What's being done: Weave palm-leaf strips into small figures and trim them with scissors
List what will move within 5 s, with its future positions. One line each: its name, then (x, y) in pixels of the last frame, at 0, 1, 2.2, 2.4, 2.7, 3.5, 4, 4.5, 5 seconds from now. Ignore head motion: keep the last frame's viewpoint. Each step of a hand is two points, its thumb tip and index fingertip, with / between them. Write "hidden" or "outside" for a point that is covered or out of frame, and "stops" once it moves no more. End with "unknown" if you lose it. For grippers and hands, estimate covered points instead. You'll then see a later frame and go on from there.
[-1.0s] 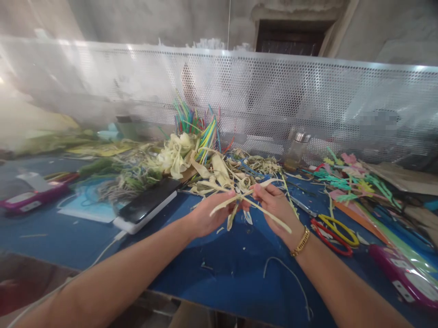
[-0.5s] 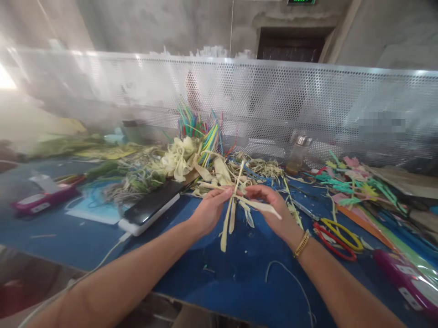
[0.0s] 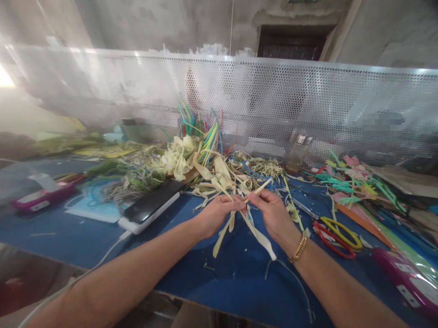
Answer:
pale woven palm-leaf strip figure: (241, 205) (242, 201) (239, 194) (243, 203) (242, 205) (240, 197) (243, 209) (244, 203) (242, 200)
left hand: (246, 204)/(245, 214) (242, 198)/(248, 201) (237, 190)/(242, 196) (243, 199)/(248, 203) (245, 206)/(244, 210) (238, 197)/(245, 200) (246, 207)/(247, 213) (247, 201)/(249, 208) (245, 199)/(246, 208)
right hand: (249, 195)/(248, 202) (253, 191)/(247, 193) (250, 195)/(246, 193) (250, 193)/(247, 197) (248, 197)/(248, 203) (252, 192)/(247, 190) (254, 192)/(258, 199) (275, 178)/(277, 184) (279, 177)/(281, 183)

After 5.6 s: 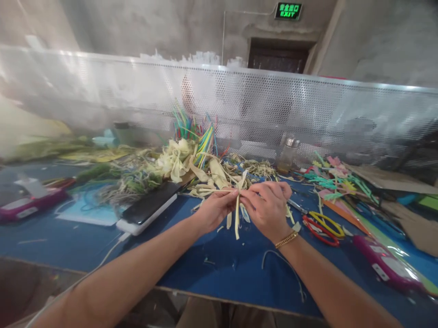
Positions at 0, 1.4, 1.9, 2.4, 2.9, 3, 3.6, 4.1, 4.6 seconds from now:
pale woven palm-leaf strip figure: (238, 194) (241, 194) (241, 195) (232, 185) (237, 189) (235, 190) (236, 188) (239, 190) (235, 189)
left hand: (241, 193)/(242, 195) (241, 199)/(238, 191) (242, 199)/(237, 196) (235, 188)/(227, 187) (242, 197)/(238, 187) (241, 195)/(236, 189) (238, 193)/(235, 183) (239, 192)/(240, 187) (238, 191)/(232, 191)
right hand: (244, 198)/(239, 193) (247, 198)/(244, 198) (245, 198)/(246, 201) (249, 196)/(250, 204) (247, 195)/(242, 195) (242, 198)/(241, 199) (248, 193)/(245, 191) (249, 192)/(245, 192) (242, 198)/(240, 197)

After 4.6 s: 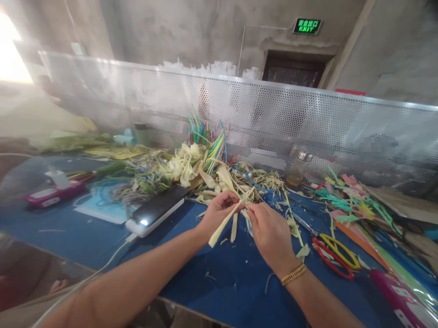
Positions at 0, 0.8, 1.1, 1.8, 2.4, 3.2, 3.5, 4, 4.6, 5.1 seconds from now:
pale woven palm-leaf strip figure: (242, 202) (244, 206) (245, 206) (244, 206) (246, 207) (244, 207) (245, 207) (246, 211) (249, 208) (246, 208)
left hand: (245, 206)/(239, 204) (246, 206)/(245, 205) (244, 205)/(245, 205) (244, 205)/(243, 202) (248, 209)/(242, 206) (246, 206)/(241, 206) (245, 207)/(242, 207) (244, 212)/(245, 213) (249, 216)/(248, 202) (249, 215)/(253, 206)

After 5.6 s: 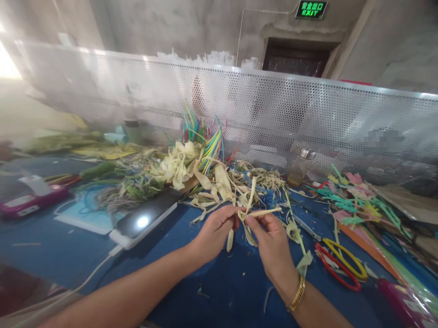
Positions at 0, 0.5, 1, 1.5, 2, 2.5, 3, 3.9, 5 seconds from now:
pale woven palm-leaf strip figure: (243, 215) (242, 215) (238, 211) (237, 208) (238, 212) (241, 216) (245, 214) (231, 203) (240, 215)
left hand: (235, 217)/(248, 219) (239, 219)/(251, 210) (242, 212)/(244, 206) (236, 208)/(237, 204) (242, 215)/(244, 211) (244, 222)/(248, 220) (244, 229)/(243, 214) (232, 203)/(231, 206) (240, 211)/(236, 214)
right hand: (248, 216)/(246, 218) (247, 218)/(245, 221) (243, 220)/(240, 214) (263, 219)/(252, 210) (246, 222)/(240, 216) (247, 218)/(255, 219) (246, 217)/(247, 219) (274, 208)/(274, 194) (245, 225)/(238, 234)

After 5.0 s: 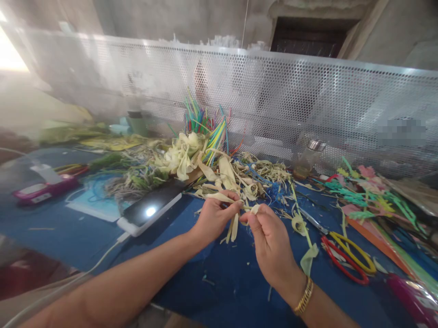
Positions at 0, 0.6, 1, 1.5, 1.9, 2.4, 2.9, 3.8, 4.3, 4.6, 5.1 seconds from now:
left hand: (244, 203)/(240, 205) (246, 204)/(241, 207) (247, 206)/(241, 208) (247, 202)/(243, 202) (248, 205)/(242, 203) (246, 205)/(242, 205) (248, 206)/(245, 205) (245, 211)/(245, 212) (243, 214)/(246, 216) (248, 209)/(247, 215) (243, 203)/(241, 197)
right hand: (250, 216)/(242, 226) (253, 226)/(242, 204) (244, 241)/(235, 233) (252, 216)/(246, 206) (253, 217)/(248, 218) (253, 215)/(245, 211) (253, 215)/(246, 209) (255, 215)/(255, 227) (255, 217)/(255, 233) (256, 218)/(254, 227) (258, 217)/(245, 204)

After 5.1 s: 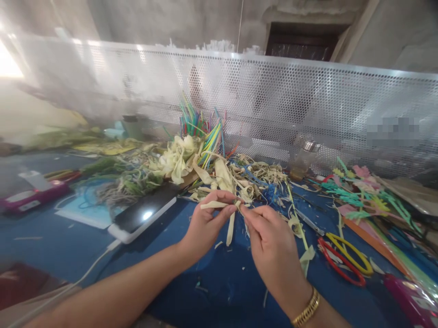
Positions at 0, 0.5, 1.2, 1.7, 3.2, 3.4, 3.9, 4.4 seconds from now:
pale woven palm-leaf strip figure: (237, 205) (240, 209) (240, 211) (240, 222) (240, 236) (241, 240) (239, 211) (234, 204)
left hand: (236, 207)/(235, 200) (240, 212)/(241, 208) (241, 209)/(242, 212) (246, 218)/(247, 232) (252, 239)/(251, 249) (251, 242)/(249, 255) (227, 194)/(232, 193) (234, 198)/(242, 201)
right hand: (252, 221)/(239, 208) (252, 218)/(242, 212) (254, 210)/(251, 205) (249, 210)/(249, 212) (249, 216)/(251, 217) (253, 209)/(256, 212) (242, 217)/(242, 230) (244, 214)/(241, 207)

